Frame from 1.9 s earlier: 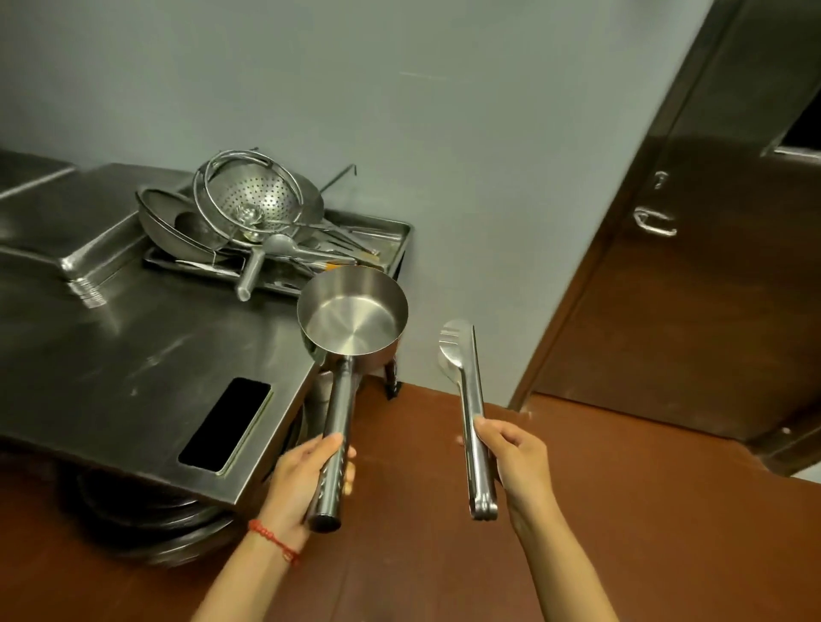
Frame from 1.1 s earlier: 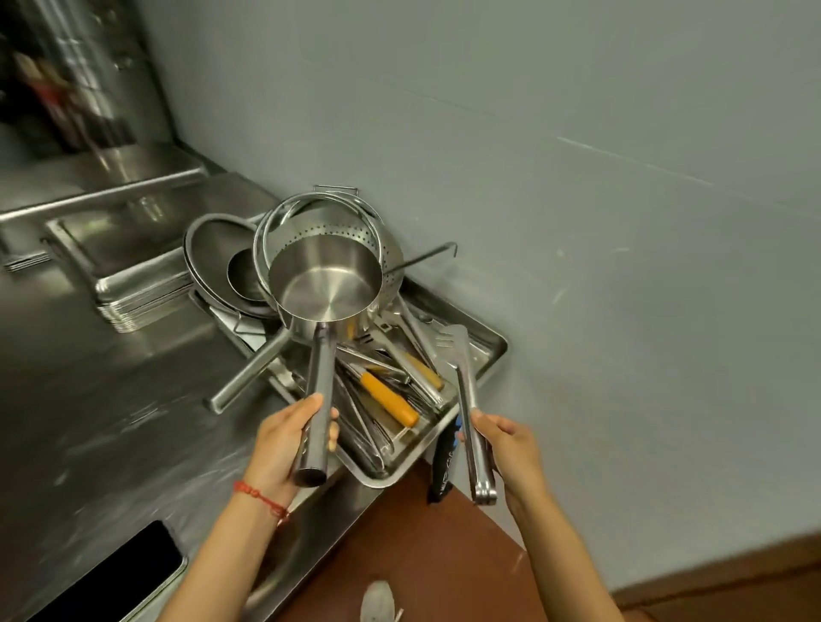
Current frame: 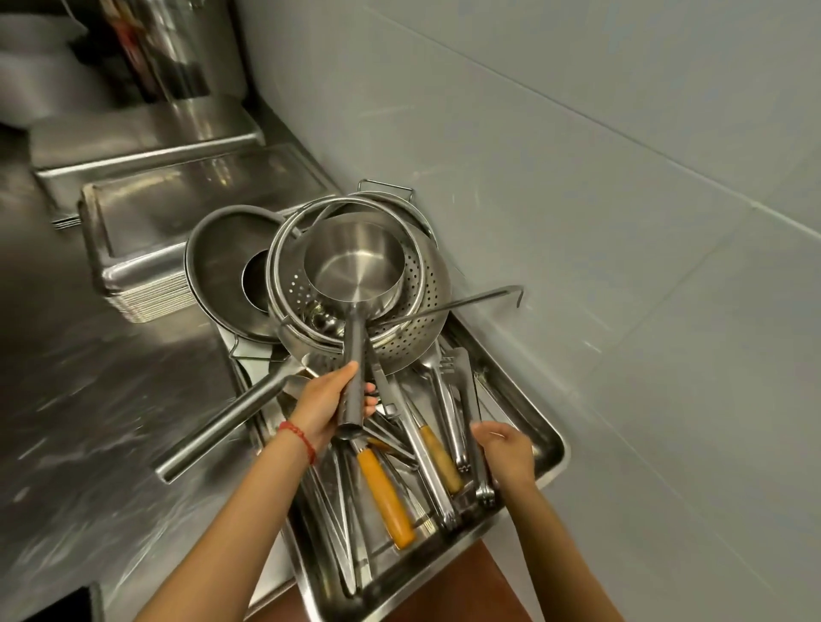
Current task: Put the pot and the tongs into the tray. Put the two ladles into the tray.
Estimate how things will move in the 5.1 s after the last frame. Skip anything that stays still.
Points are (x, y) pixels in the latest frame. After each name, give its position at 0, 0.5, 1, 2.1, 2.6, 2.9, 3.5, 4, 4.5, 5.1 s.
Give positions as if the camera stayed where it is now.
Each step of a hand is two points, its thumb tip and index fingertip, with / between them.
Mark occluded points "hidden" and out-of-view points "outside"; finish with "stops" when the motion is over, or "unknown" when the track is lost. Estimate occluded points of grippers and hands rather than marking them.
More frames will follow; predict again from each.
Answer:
steel tongs: (470, 417) (475, 418) (464, 478) hidden hidden hidden hidden hidden hidden hidden
left hand: (357, 360)/(362, 371) (317, 424)/(334, 427) outside unknown
right hand: (471, 426)/(471, 432) (456, 444)/(459, 424) outside/(234, 602) unknown

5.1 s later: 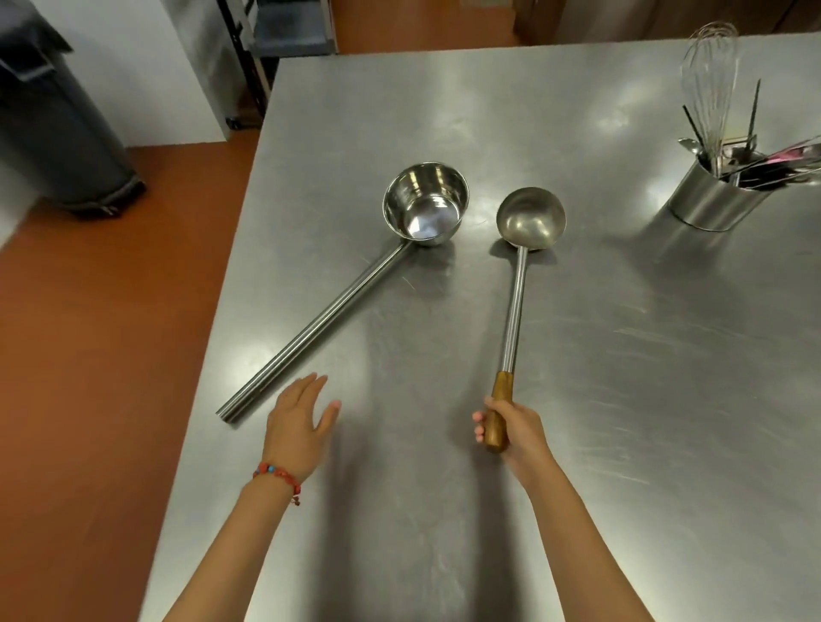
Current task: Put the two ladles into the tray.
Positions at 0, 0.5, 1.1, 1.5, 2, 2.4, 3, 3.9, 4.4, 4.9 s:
deep all-steel long-handled ladle: (372, 274) (380, 273) (398, 287) (397, 299) (363, 354) (153, 527) outside hidden hidden hidden
ladle with wooden handle: (516, 308) (502, 321) (507, 353) (511, 372) (527, 431) (387, 501) outside outside outside hidden
left hand: (335, 404)/(324, 378) (258, 386)/(250, 378) (359, 413)/(354, 428) (362, 414)/(370, 437) (359, 546)/(379, 570) outside outside outside unknown
right hand: (484, 398)/(484, 404) (480, 402)/(463, 419) (494, 443)/(476, 460) (511, 450)/(486, 484) (551, 545)/(535, 595) outside outside outside outside outside

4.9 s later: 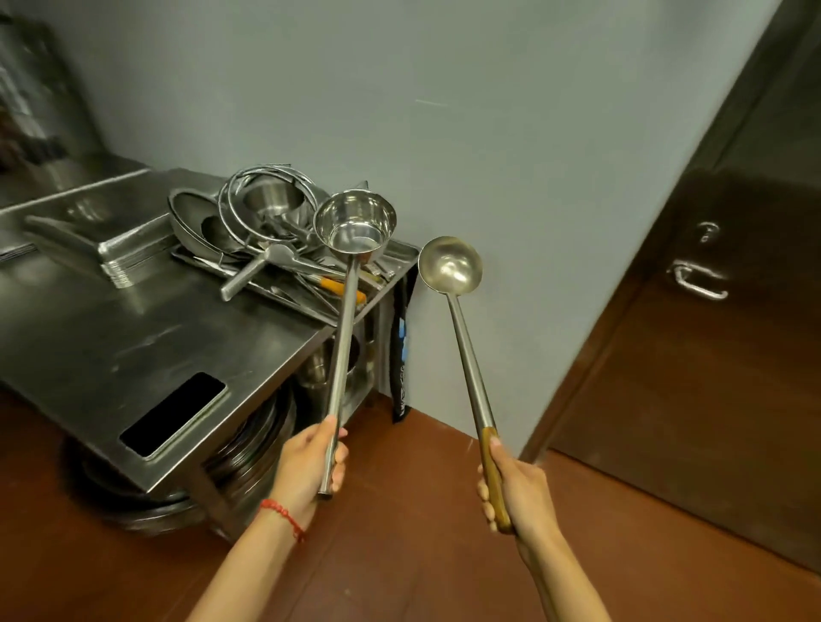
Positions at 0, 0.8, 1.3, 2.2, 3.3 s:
deep all-steel long-handled ladle: (346, 314) (288, 218) (296, 217) (303, 232) (308, 226)
ladle with wooden handle: (468, 365) (383, 236) (386, 246) (376, 263) (380, 259)
left hand: (335, 413)/(348, 434) (294, 273)/(306, 285) (302, 272)/(314, 283) (327, 309)/(340, 317) (354, 303)/(338, 290)
right hand: (489, 435)/(475, 475) (406, 274)/(402, 299) (406, 278)/(404, 300) (382, 309)/(379, 325) (403, 288)/(406, 275)

